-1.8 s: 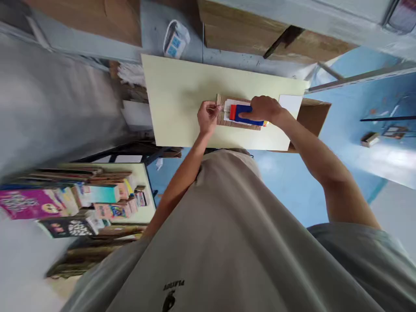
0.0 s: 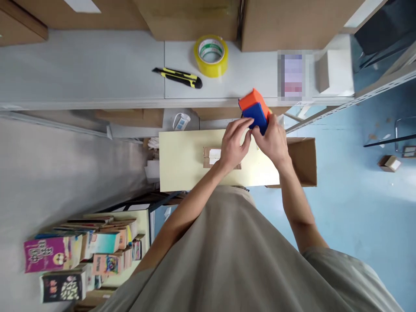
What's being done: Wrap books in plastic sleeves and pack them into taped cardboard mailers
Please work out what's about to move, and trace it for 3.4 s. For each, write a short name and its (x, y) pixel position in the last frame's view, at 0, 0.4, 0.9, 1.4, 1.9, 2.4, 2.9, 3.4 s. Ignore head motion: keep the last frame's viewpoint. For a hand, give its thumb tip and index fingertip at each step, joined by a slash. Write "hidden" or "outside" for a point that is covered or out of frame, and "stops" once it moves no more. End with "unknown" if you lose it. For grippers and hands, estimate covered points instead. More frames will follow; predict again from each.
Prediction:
blue and orange tape dispenser: (255, 111) (257, 69) (258, 86) stops
left hand: (247, 132)/(255, 119) (252, 109)/(255, 88) unknown
right hand: (251, 125)/(259, 116) (245, 75)/(251, 72) (231, 153)/(239, 144) (239, 158)/(241, 153) (234, 166)/(235, 162) (242, 168)/(246, 164) (257, 147)/(264, 142) (259, 146)/(257, 146)

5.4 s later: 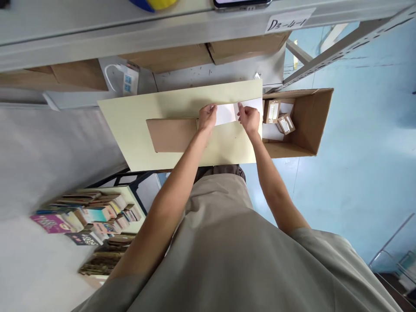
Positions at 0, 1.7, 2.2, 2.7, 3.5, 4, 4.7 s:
white adhesive label: (225, 114) (226, 114) (224, 111) (224, 116) (221, 117) (211, 116) (111, 187)
left hand: (220, 100)/(218, 106) (226, 106)/(220, 119) unknown

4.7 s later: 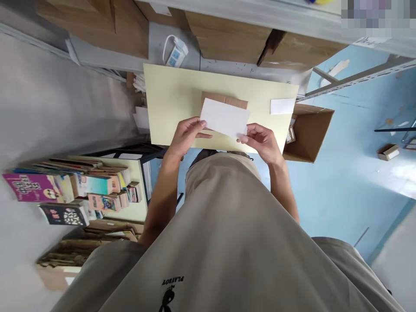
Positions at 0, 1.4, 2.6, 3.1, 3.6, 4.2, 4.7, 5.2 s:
white adhesive label: (224, 118) (128, 99) (144, 123) (160, 126) (177, 126) (208, 117) (223, 119) (225, 117)
white label backing paper: hidden hidden (140, 115) (108, 101) hidden hidden hidden hidden
left hand: (209, 118)/(206, 127) (130, 126)/(146, 123) (140, 126)/(137, 125) (110, 97)/(109, 108) (119, 75)/(118, 82) (191, 117)/(191, 122) (203, 111)/(201, 118) (206, 108)/(204, 115)
right hand: (239, 134)/(241, 134) (142, 134)/(126, 109) (141, 122)/(154, 128) (164, 122)/(174, 130) (185, 128)/(191, 134) (198, 132)/(197, 131) (240, 118)/(241, 124) (240, 118)/(241, 126)

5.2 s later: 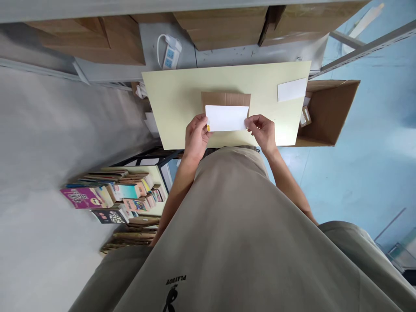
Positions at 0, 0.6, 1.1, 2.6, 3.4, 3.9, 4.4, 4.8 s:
small taped cardboard mailer: (226, 103) (226, 103) (226, 103) (226, 103) (226, 103) (226, 103) (226, 103) (224, 112)
left hand: (206, 114)/(206, 120) (208, 106)/(205, 115) (215, 105)/(210, 112) (215, 105)/(211, 110) (211, 108)/(213, 110) (211, 117)/(206, 106) (213, 118)/(206, 108) (211, 121)/(204, 113)
right hand: (243, 117)/(246, 123) (237, 115)/(240, 122) (241, 113)/(240, 117) (227, 111)/(231, 112) (219, 115)/(220, 111) (214, 115)/(219, 107) unknown

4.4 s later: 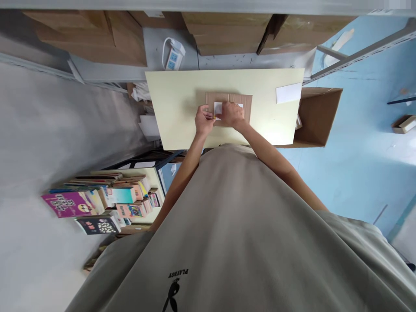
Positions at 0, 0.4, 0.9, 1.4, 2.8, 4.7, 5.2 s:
small taped cardboard mailer: (228, 109) (231, 110) (234, 116) (235, 132) (307, 141) (277, 125) (285, 114)
white adhesive label: (228, 112) (230, 112) (232, 109) hidden hidden (285, 122) hidden
small taped cardboard mailer: hidden hidden hidden hidden (344, 117) (295, 104) (299, 104)
left hand: (216, 117)/(210, 107) (214, 120)/(207, 112) (213, 133)/(212, 124) (218, 130)/(217, 127) (314, 141)/(309, 123) (286, 129)/(275, 119) unknown

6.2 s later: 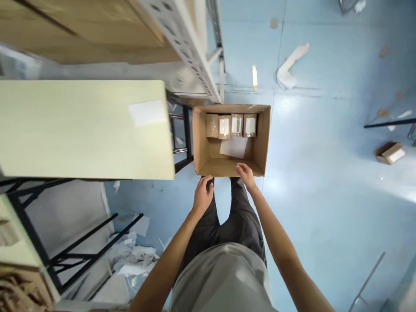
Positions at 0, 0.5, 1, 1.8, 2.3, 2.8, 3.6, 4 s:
left hand: (211, 183)/(213, 178) (88, 248)/(107, 236) outside outside outside outside outside outside
right hand: (236, 166)/(236, 166) (120, 241)/(146, 215) outside outside outside outside outside outside

